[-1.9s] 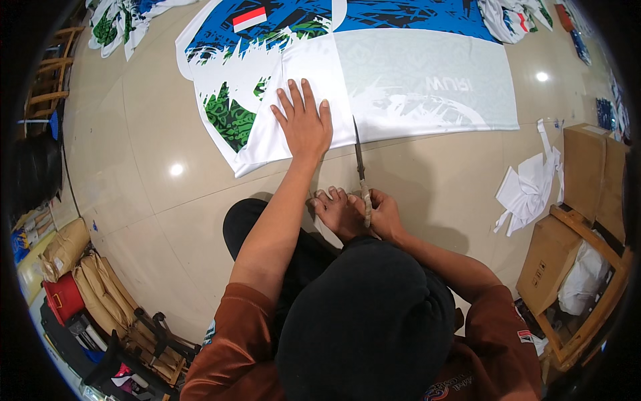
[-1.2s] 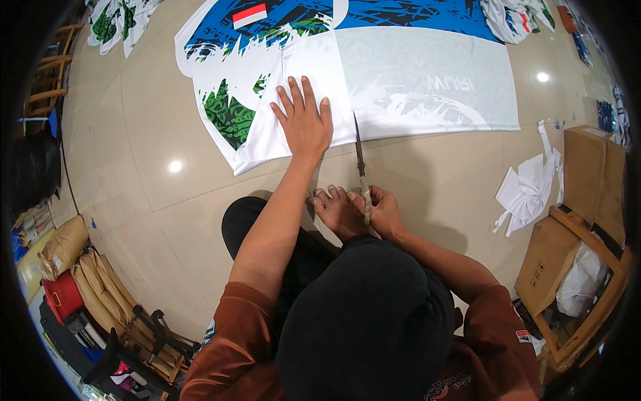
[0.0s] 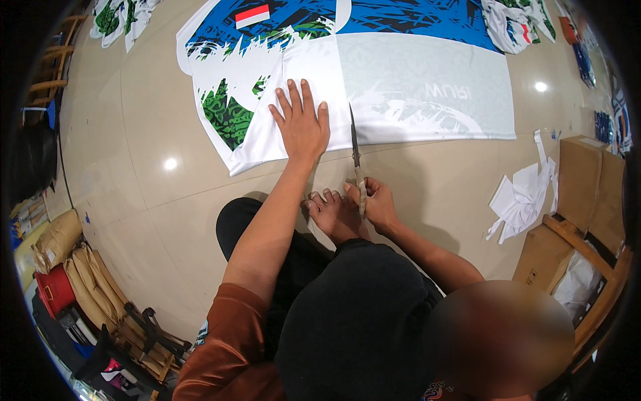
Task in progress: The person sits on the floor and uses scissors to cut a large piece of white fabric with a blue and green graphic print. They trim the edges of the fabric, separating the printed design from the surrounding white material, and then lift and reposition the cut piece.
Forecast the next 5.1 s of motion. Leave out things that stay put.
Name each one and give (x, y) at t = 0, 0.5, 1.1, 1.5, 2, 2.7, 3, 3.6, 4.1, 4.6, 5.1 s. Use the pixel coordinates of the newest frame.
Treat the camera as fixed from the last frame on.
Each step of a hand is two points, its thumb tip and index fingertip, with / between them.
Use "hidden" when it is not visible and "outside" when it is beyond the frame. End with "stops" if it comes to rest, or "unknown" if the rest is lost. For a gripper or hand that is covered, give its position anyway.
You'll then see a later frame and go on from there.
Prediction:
large scissors with wrapped handles: (357, 162) (356, 159) (357, 155) (357, 152) (356, 138) (354, 134) (353, 123) (352, 120) (351, 109) (350, 103) (350, 99)
right hand: (347, 187)/(352, 193) (345, 185)/(352, 191) (347, 174)/(353, 185) (346, 173)/(352, 183) (346, 160)/(350, 171) (345, 158)/(353, 170) (342, 145)/(351, 158) (341, 143)/(351, 154) (339, 129)/(349, 143) (337, 124)/(348, 135) (337, 119)/(348, 132)

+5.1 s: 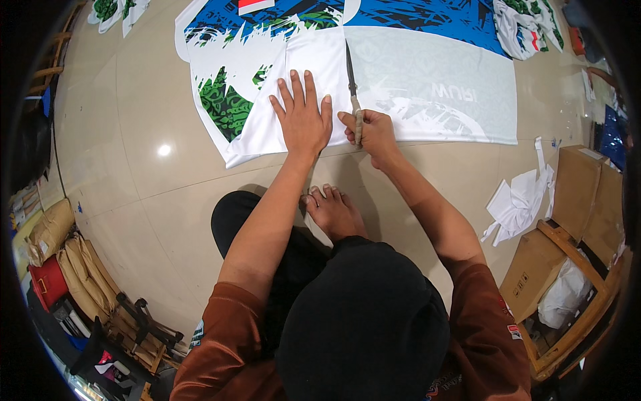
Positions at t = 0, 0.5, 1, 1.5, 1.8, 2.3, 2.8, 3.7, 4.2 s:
large scissors with wrapped handles: (354, 93) (352, 83) (352, 79) (352, 76) (352, 75) (353, 75) (353, 74) (353, 75) (429, 86)
right hand: (340, 113)/(349, 127) (339, 101)/(350, 114) (338, 98)/(349, 111) (339, 97)/(350, 109) (338, 94)/(350, 105) (340, 95)/(349, 105) (340, 95)/(350, 105) (342, 97)/(349, 107) (412, 113)/(434, 109)

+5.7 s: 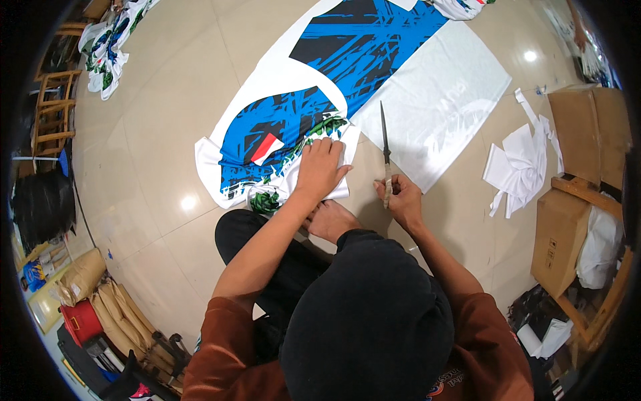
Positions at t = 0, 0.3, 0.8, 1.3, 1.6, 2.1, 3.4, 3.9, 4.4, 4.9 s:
large scissors with wrapped handles: (387, 156) (387, 160) (371, 180) (353, 165) (351, 165) (344, 158) (351, 163) (353, 152) stops
left hand: (344, 162)/(339, 151) (335, 149)/(331, 149) (293, 125)/(263, 102) (296, 124)/(267, 98) (319, 130)/(290, 101) unknown
right hand: (378, 183)/(384, 187) (377, 187)/(384, 191) (366, 207)/(372, 214) (346, 188)/(351, 197) (338, 184)/(342, 193) (330, 173)/(333, 184) (338, 178)/(344, 190) (342, 169)/(347, 177) (341, 166)/(347, 177) (347, 167)/(353, 176)

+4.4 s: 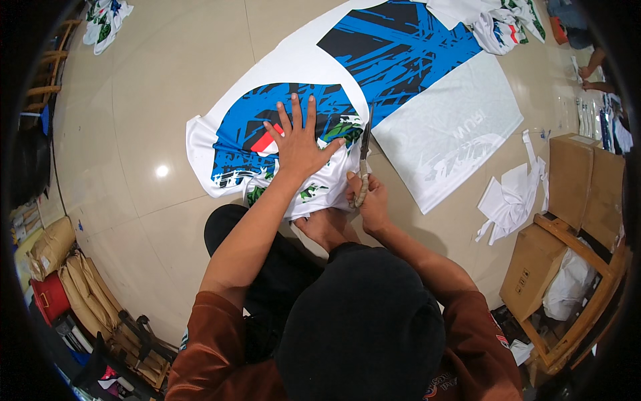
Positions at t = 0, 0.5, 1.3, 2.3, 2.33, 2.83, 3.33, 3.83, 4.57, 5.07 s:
large scissors with wrapped handles: (364, 158) (368, 158) (369, 160) (374, 145) (374, 145) (377, 148) (382, 146) (380, 134) (385, 132) (383, 121)
right hand: (350, 174)/(352, 185) (355, 175)/(359, 185) (358, 177)/(362, 188) (367, 168)/(370, 173) (367, 168)/(370, 173) (371, 170)/(376, 174) (378, 172)/(383, 176) (379, 159)/(383, 164) (386, 159)/(392, 163) (385, 144)/(393, 150)

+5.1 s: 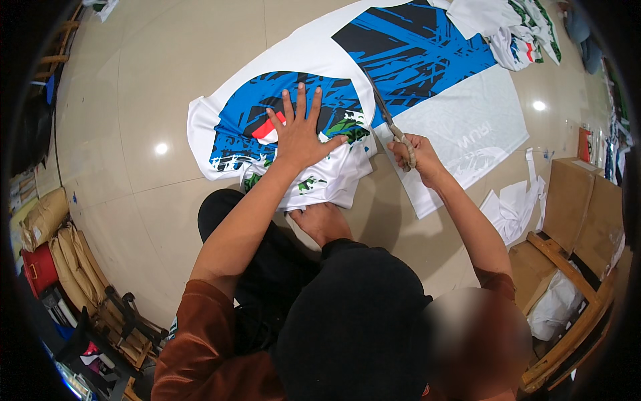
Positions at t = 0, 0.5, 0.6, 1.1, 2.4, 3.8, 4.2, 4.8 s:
large scissors with wrapped handles: (390, 121) (390, 120) (390, 120) (389, 110) (388, 100) (385, 95) (385, 95) (378, 85)
right hand: (389, 144)/(396, 151) (390, 145)/(399, 151) (391, 145)/(400, 151) (390, 135)/(398, 139) (391, 124)/(397, 127) (386, 118)/(394, 120) (387, 119)/(395, 120) (382, 109)/(392, 110)

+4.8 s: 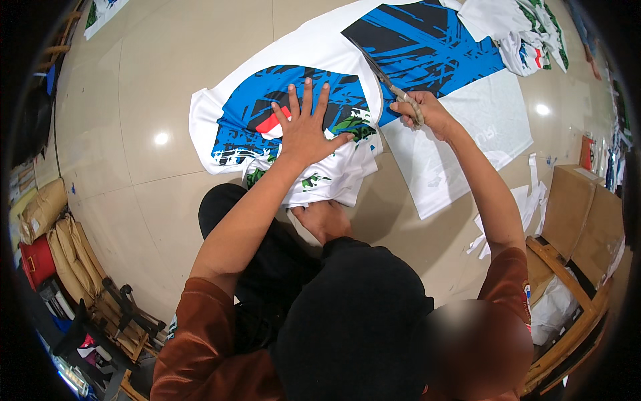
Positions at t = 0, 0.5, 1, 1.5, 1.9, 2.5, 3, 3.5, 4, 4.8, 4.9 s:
large scissors with wrapped handles: (387, 83) (385, 81) (380, 74) (377, 69) (378, 68) (372, 59) (367, 54) (353, 42) (430, 119) (459, 226) (461, 221)
white fabric piece with blue-green print and flag: hidden hidden hidden hidden hidden (284, 118) (283, 117) (282, 117) (245, 143) (213, 165) (213, 165)
right hand: (390, 107)/(399, 109) (390, 108)/(400, 110) (385, 99)/(397, 103) (382, 92)/(394, 97) (382, 91)/(393, 95) (377, 82)/(388, 87) (370, 75)/(381, 82) (354, 60)/(368, 67) (412, 142)/(420, 152) (443, 232)/(452, 243) (438, 236)/(451, 244)

